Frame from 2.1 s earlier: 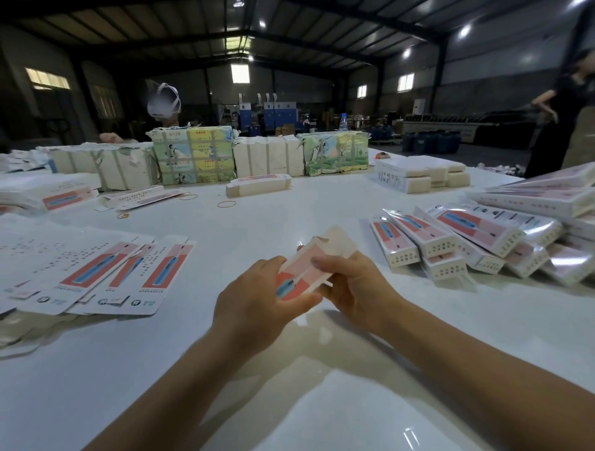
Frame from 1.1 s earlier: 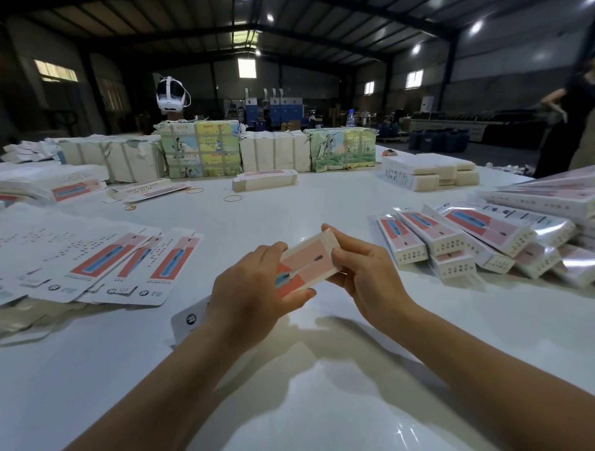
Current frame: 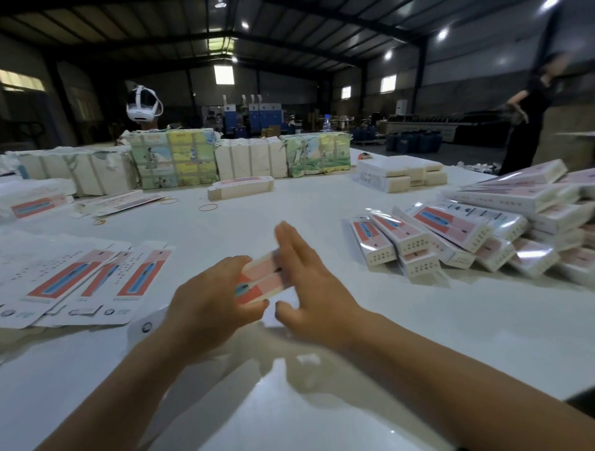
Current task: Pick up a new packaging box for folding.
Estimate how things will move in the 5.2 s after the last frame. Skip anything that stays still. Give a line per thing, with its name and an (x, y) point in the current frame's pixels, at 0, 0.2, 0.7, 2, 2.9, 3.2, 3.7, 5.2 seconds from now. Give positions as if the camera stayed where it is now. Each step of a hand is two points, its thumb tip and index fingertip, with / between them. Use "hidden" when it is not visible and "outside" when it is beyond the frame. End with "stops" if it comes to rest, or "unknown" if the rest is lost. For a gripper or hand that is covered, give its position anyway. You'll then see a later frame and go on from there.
pink and white toothbrush box: (247, 286) (251, 301) (468, 203) hidden (455, 209) stops
pink and white toothbrush box: (63, 278) (63, 278) hidden (49, 279) (241, 253) (274, 280) (249, 282) (236, 285)
left hand: (269, 290)/(255, 261) (269, 309)/(260, 279) (254, 304)/(248, 295) (111, 265)/(100, 259) (234, 264)/(246, 237) (264, 316)/(267, 275) (281, 292)/(242, 244) (275, 284)/(255, 253)
right hand: (268, 302)/(270, 224) (277, 309)/(258, 268) (477, 207)/(477, 200) (292, 292)/(285, 288) (330, 232)/(308, 251) (321, 262)/(318, 263) (291, 260)/(288, 235) (301, 256)/(288, 241)

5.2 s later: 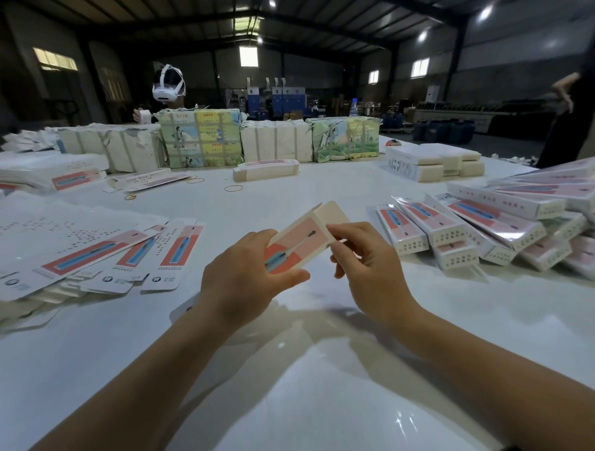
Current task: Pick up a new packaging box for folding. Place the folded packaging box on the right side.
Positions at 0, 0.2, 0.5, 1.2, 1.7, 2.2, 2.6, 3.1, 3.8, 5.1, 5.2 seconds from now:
pink and white toothbrush box: (275, 261) (279, 265) (282, 268) (291, 272) (285, 273) (284, 272) (284, 272) (279, 272) (473, 144) hidden hidden
left hand: (306, 266)/(286, 233) (309, 276)/(290, 240) (311, 283)/(293, 244) (323, 280)/(302, 246) (316, 283)/(293, 244) (315, 283)/(292, 236) (319, 279)/(294, 233) (309, 273)/(287, 243) (287, 286)/(277, 273) (198, 231)/(198, 228) (137, 236)/(126, 230)
right hand: (334, 239)/(321, 223) (331, 245)/(334, 207) (331, 249)/(323, 224) (325, 249)/(322, 228) (333, 232)/(314, 235) (338, 238)/(325, 221) (339, 241)/(318, 215) (302, 273)/(322, 208) (495, 166)/(490, 149) (346, 282)/(337, 280) (346, 285)/(336, 281)

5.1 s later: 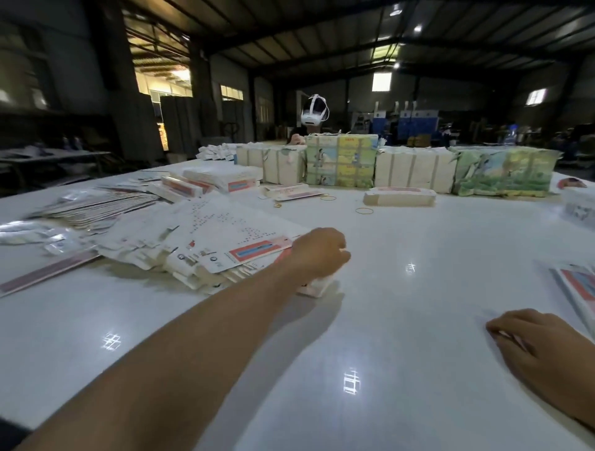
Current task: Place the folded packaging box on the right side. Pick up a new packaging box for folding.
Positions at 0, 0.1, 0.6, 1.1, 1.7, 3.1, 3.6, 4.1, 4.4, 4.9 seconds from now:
pink and white toothbrush box: (251, 250) (254, 244) (258, 238) (469, 305) (467, 321) (450, 302) (460, 319) (468, 322) (466, 317) (474, 323)
left hand: (346, 250)/(344, 247) (293, 243)/(284, 236) (266, 244)/(263, 238) (450, 312)/(484, 277) (486, 340)/(473, 274) (487, 324)/(449, 275) (499, 351)/(456, 290) (507, 348)/(462, 289) (510, 345)/(464, 286) (510, 341)/(467, 291)
right hand: (506, 348)/(491, 342) (504, 352)/(490, 342) (498, 339)/(487, 333) (498, 329)/(482, 321) (529, 318)/(518, 310) (537, 304)/(529, 281) (519, 312)/(539, 261) (521, 314)/(512, 287) (514, 308)/outside (518, 306)/(501, 289)

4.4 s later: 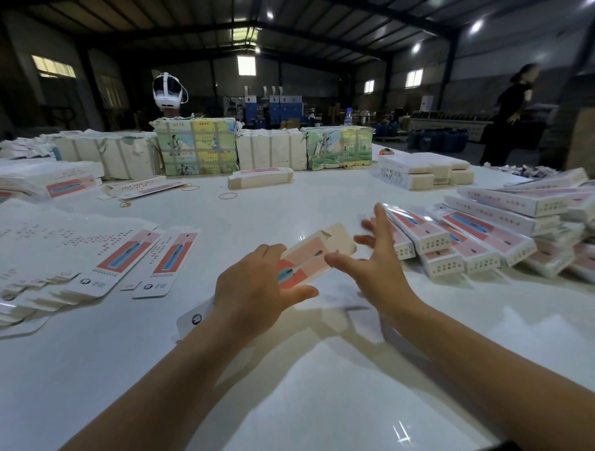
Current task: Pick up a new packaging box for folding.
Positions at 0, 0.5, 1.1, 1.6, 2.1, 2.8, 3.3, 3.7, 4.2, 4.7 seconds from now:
pink and white toothbrush box: (284, 274) (293, 277) (287, 277) (290, 278) (288, 277) (362, 163) (459, 216) (453, 219) stops
pink and white toothbrush box: (169, 259) (169, 259) (169, 259) (169, 259) (169, 259) (169, 259) (169, 259) (169, 259) (176, 257) (189, 244)
left hand: (317, 287)/(292, 248) (324, 283)/(295, 251) (318, 287)/(293, 247) (320, 284)/(292, 245) (316, 283)/(289, 245) (292, 280)/(284, 257) (296, 290)/(300, 288) (294, 286)/(298, 279) (212, 244)/(202, 247) (173, 257)/(172, 251)
right hand: (325, 256)/(370, 202) (323, 253)/(317, 243) (331, 240)/(312, 241) (330, 256)/(321, 264) (320, 260)/(309, 256) (385, 199)/(396, 172) (471, 231)/(476, 217) (344, 227)/(336, 220) (322, 268)/(315, 268) (320, 267)/(313, 266)

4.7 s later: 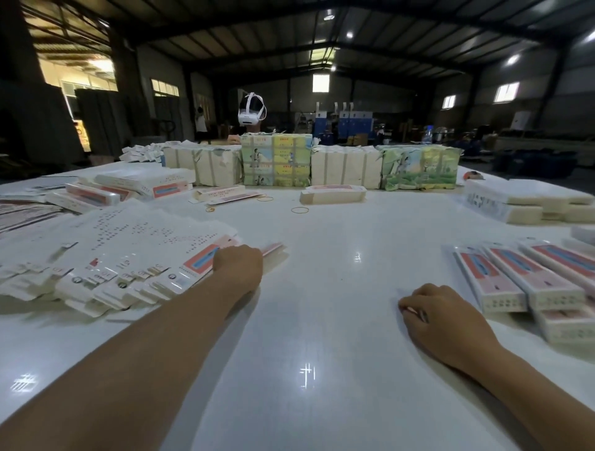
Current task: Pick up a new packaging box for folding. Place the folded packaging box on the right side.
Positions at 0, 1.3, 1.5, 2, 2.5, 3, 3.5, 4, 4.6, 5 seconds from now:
pink and white toothbrush box: (264, 256) (360, 303) (359, 306) (344, 292) (350, 303) (353, 311) (362, 307) (354, 310) (354, 309) (360, 317)
left hand: (251, 267)/(250, 261) (381, 331)/(357, 269) (380, 331)/(357, 270) (373, 309)/(352, 278) (379, 315)/(360, 286) (380, 327)/(362, 284) (393, 320)/(372, 287) (387, 318)/(367, 273) (389, 318)/(375, 265) (378, 345)/(366, 285)
right hand: (404, 304)/(393, 301) (398, 305)/(389, 295) (400, 332)/(387, 298) (430, 283)/(433, 268) (414, 292)/(419, 257) (409, 299)/(400, 294) (406, 288)/(402, 276) (412, 273)/(381, 285) (405, 285)/(392, 266) (415, 303)/(392, 292)

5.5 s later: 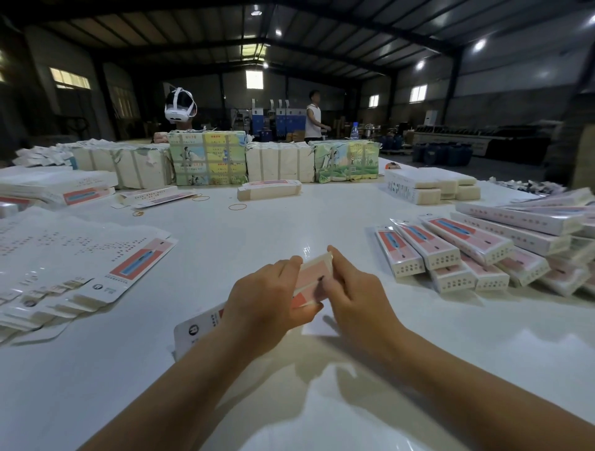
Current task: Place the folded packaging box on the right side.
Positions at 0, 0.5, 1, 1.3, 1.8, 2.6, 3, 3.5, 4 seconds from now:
pink and white toothbrush box: (297, 291) (301, 293) (294, 305) (348, 215) (539, 199) hidden hidden hidden hidden
pink and white toothbrush box: (132, 264) (132, 264) (132, 264) (132, 264) (132, 264) (132, 264) (126, 262) (112, 259) (281, 285)
left hand: (314, 308)/(294, 266) (321, 304)/(298, 261) (313, 315)/(302, 284) (289, 276)/(266, 246) (280, 306)/(269, 298) (283, 294)/(281, 292) (144, 268)/(86, 251) (108, 259)/(78, 246) (255, 264)/(261, 262)
right hand: (325, 269)/(316, 247) (323, 274)/(314, 258) (309, 314)/(298, 257) (358, 242)/(369, 213) (573, 215)/(579, 210) (325, 293)/(319, 290) (319, 292)/(311, 284) (319, 292)/(310, 284) (354, 247)/(349, 263)

